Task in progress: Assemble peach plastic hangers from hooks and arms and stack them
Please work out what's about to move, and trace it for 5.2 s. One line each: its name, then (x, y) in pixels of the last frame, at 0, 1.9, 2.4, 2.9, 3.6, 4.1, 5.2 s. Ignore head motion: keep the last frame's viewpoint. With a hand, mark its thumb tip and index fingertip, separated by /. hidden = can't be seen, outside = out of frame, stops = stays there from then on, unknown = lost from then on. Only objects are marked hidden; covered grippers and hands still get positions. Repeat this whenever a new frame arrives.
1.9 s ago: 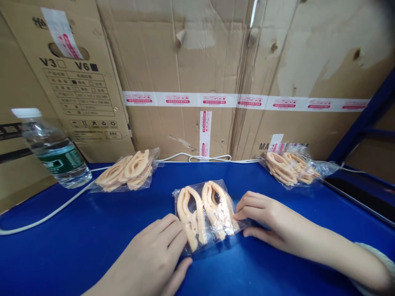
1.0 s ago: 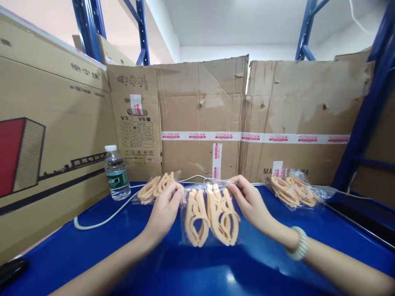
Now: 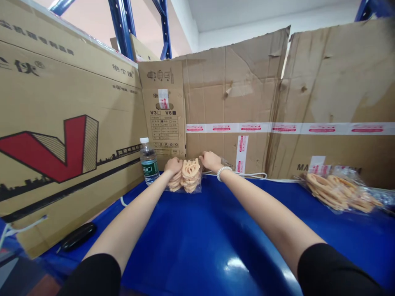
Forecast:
clear plastic bag: (346, 189) (344, 185) (348, 181) (317, 172) (259, 219) (277, 220) (269, 228)
bunch of folded peach hangers: (339, 189) (343, 185) (347, 182) (315, 174) (252, 211) (275, 225) (260, 226)
left hand: (183, 160)/(180, 157) (339, 172)/(328, 172) unknown
right hand: (200, 158)/(202, 155) (356, 183)/(358, 183) (363, 172)/(366, 170) (327, 173)/(333, 168) (275, 219)/(265, 197) (298, 197)/(286, 188) (272, 238)/(254, 217)

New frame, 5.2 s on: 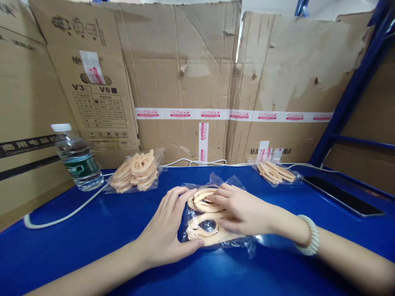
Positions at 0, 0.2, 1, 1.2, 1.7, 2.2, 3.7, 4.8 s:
clear plastic bag: (219, 215) (221, 217) (216, 214) (215, 215) (216, 216) (210, 210) (192, 195) (195, 192)
bunch of folded peach hangers: (211, 216) (211, 217) (211, 216) (210, 216) (214, 195) (272, 144) (244, 195) (244, 195)
left hand: (196, 236)/(198, 193) (195, 236)/(197, 194) (182, 206)/(179, 202) (185, 209)/(182, 204) (184, 210)/(182, 204) (170, 211)/(174, 204) (172, 167)/(175, 169) (183, 176)/(185, 173)
right hand: (221, 225)/(207, 207) (216, 228)/(205, 205) (210, 212)/(196, 196) (206, 210)/(189, 191) (211, 185)/(202, 170) (269, 142)/(260, 129) (251, 181)/(235, 172) (229, 172)/(220, 170)

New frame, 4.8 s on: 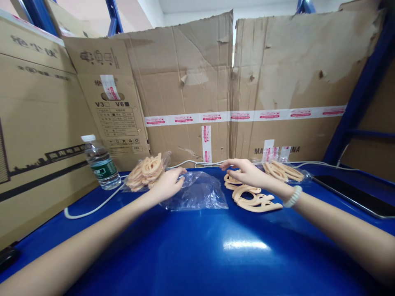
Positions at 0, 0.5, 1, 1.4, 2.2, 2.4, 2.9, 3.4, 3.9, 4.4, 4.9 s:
clear plastic bag: (197, 191) (190, 186) (193, 186) (196, 186) (196, 187) (196, 186) (194, 187) (194, 186) (194, 189) (188, 196) (184, 203)
left hand: (186, 176)/(188, 173) (185, 166)/(185, 163) (180, 164)/(184, 160) (197, 194)/(193, 180) (196, 201)/(186, 179) stops
right hand: (228, 171)/(220, 169) (197, 167)/(197, 168) (196, 165)/(200, 168) (198, 165)/(199, 166) (190, 166)/(190, 166) (188, 164)/(187, 164) (197, 173)/(194, 170) (195, 175)/(190, 170) (195, 172)/(195, 170) (195, 192)/(194, 176) (194, 212)/(191, 187)

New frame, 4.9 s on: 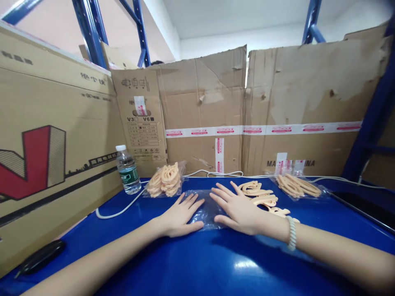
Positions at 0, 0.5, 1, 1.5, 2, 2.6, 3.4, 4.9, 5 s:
clear plastic bag: (207, 210) (209, 186) (210, 190) (158, 230) (152, 224) (146, 217) (139, 227) stops
bunch of folded peach hangers: (264, 200) (264, 200) (264, 200) (264, 200) (264, 200) (228, 193) (224, 187) (222, 184) (222, 184)
left hand: (205, 224)/(204, 200) (206, 191)/(206, 182) (210, 195)/(206, 192) (157, 263)/(163, 233) unknown
right hand: (214, 219)/(209, 196) (262, 177)/(257, 182) (267, 178)/(261, 185) (261, 184)/(255, 190) (273, 187)/(266, 177) (229, 204)/(223, 186) (232, 202)/(228, 193) (237, 204)/(242, 204) (238, 201)/(245, 203)

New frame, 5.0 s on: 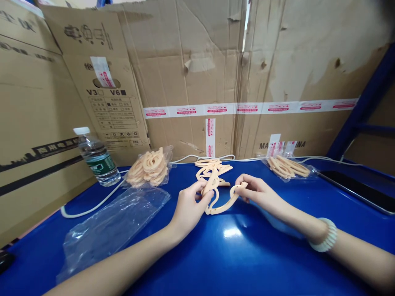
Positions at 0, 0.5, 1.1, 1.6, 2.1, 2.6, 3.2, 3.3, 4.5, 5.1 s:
peach folding hanger with hook: (216, 193) (205, 187) (220, 214) (219, 236) (213, 224) (213, 214) (216, 216) (216, 214) (207, 195) (209, 196)
curved peach hanger arm: hidden (240, 168) (250, 185) (256, 215) (276, 190) (256, 195) stops
curved peach hanger arm: hidden hidden hidden hidden hidden hidden hidden hidden (255, 182) (247, 196)
left hand: (212, 191)/(215, 189) (198, 178)/(200, 185) (227, 201)/(221, 208) (227, 211)/(230, 223) (227, 203)/(227, 214) (215, 196)/(221, 188) (222, 202)/(216, 184) (224, 205)/(216, 184) (206, 189)/(209, 196) (209, 189)/(212, 197)
right hand: (231, 188)/(238, 190) (240, 180)/(243, 184) (234, 196)/(235, 195) (239, 212)/(231, 217) (254, 188)/(243, 194) (258, 197)/(249, 176) (233, 239)/(225, 231) (232, 239)/(226, 235) (250, 185)/(249, 188) (260, 211)/(250, 200)

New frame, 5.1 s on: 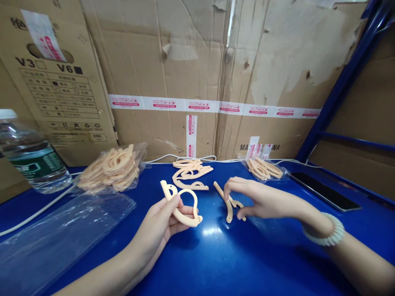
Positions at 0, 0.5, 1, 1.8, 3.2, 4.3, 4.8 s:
peach folding hanger with hook: (182, 204) (182, 205) (181, 207) (183, 207) (191, 202) (198, 229) (196, 236)
curved peach hanger arm: (238, 205) (237, 193) (238, 193) (240, 194) hidden (238, 193) (238, 193)
left hand: (183, 195)/(185, 205) (183, 195)/(184, 207) (184, 194)/(183, 208) (185, 195)/(185, 206) (191, 201)/(196, 210) (195, 222)/(195, 224) (197, 225)/(193, 237)
right hand: (238, 218)/(228, 207) (238, 198)/(234, 193) (194, 183)/(196, 182) (240, 207)/(236, 198) (222, 223)/(204, 211) (207, 219)/(207, 236) (209, 230)/(223, 252)

